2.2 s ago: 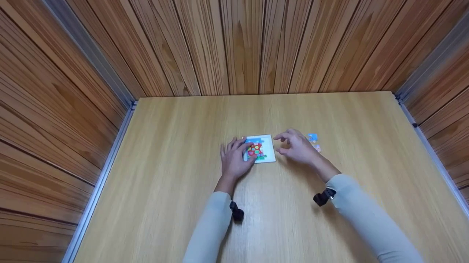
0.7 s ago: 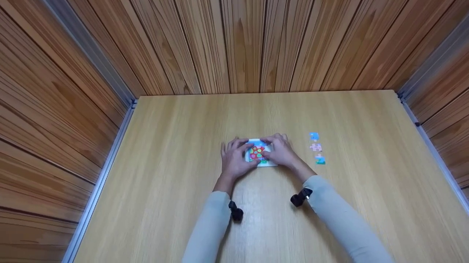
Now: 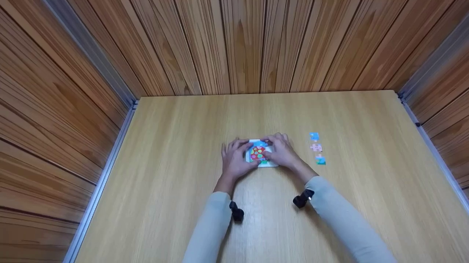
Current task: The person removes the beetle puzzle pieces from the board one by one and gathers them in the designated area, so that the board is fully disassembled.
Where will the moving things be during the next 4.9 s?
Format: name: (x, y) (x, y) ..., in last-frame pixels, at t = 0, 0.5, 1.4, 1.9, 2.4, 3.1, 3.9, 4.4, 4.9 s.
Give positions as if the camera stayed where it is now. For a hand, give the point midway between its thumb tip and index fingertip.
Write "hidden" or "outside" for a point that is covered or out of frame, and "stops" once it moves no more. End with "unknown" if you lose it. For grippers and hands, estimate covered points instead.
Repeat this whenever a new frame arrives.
blue edge puzzle piece: (261, 145) (262, 145) (268, 138) (277, 135) (284, 134) (295, 135) (301, 135) stops
right hand: (265, 147) (266, 147) (272, 139) (281, 136) (288, 135) (299, 136) (305, 137) stops

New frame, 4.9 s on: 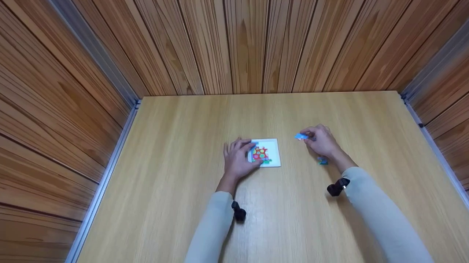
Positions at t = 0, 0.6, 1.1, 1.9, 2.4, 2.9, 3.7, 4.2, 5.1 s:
red spotted puzzle piece: (263, 153) (263, 153) (263, 153) (263, 153) (263, 153) (263, 148) (264, 147) (264, 146) (268, 144)
right hand: (306, 137) (302, 137) (292, 140) (277, 144) (270, 147) (265, 149) (267, 149) (268, 147) (269, 146)

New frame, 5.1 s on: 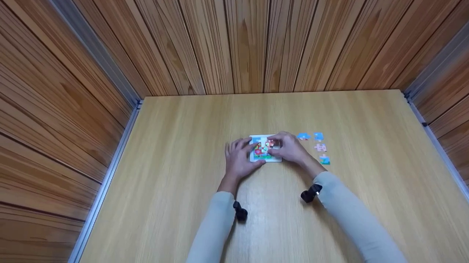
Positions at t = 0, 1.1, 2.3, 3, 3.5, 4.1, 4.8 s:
red spotted puzzle piece: (270, 144) (281, 142) (306, 140) (306, 147) stops
right hand: (271, 145) (283, 142) (309, 141) (309, 148) (308, 148) (309, 148) (302, 141)

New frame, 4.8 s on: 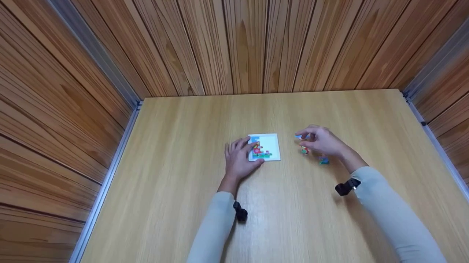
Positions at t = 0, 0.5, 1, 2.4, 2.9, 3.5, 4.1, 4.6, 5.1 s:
green edge puzzle piece: (265, 155) (265, 155) (265, 155) (265, 153) (266, 153) (266, 152) (267, 151) (271, 147) (280, 144)
right hand: (301, 141) (288, 142) (274, 148) (267, 154) (270, 152) (271, 151) (273, 151) (277, 146) (286, 143)

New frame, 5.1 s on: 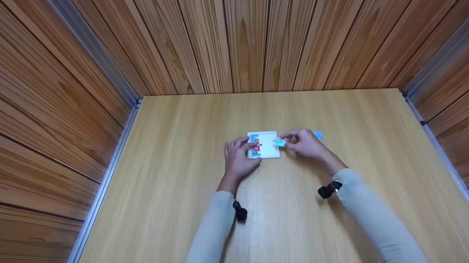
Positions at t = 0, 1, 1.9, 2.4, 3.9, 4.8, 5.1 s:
green edge puzzle piece: (280, 142) (299, 149) (309, 160) (308, 161) (307, 162) hidden hidden
right hand: (286, 142) (305, 148) (314, 160) (313, 160) (294, 149) (272, 143) (268, 141)

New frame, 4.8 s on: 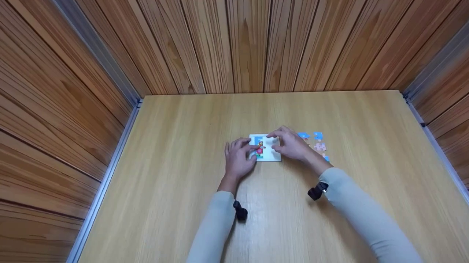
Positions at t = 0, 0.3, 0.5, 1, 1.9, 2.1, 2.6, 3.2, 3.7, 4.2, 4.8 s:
white square puzzle board: (265, 148) (266, 148) (267, 149) (268, 151) (269, 154) (269, 154) (268, 157) (267, 159) (265, 159) (266, 159) (268, 156)
blue corner puzzle piece: (259, 140) (259, 140) (261, 140) (263, 143) (265, 145) (266, 145) (268, 147) (270, 148) (270, 150) (272, 153) (274, 151)
right hand: (273, 143) (269, 141) (267, 142) (265, 145) (266, 147) (266, 148) (268, 150) (269, 152) (270, 153) (270, 156) (275, 153)

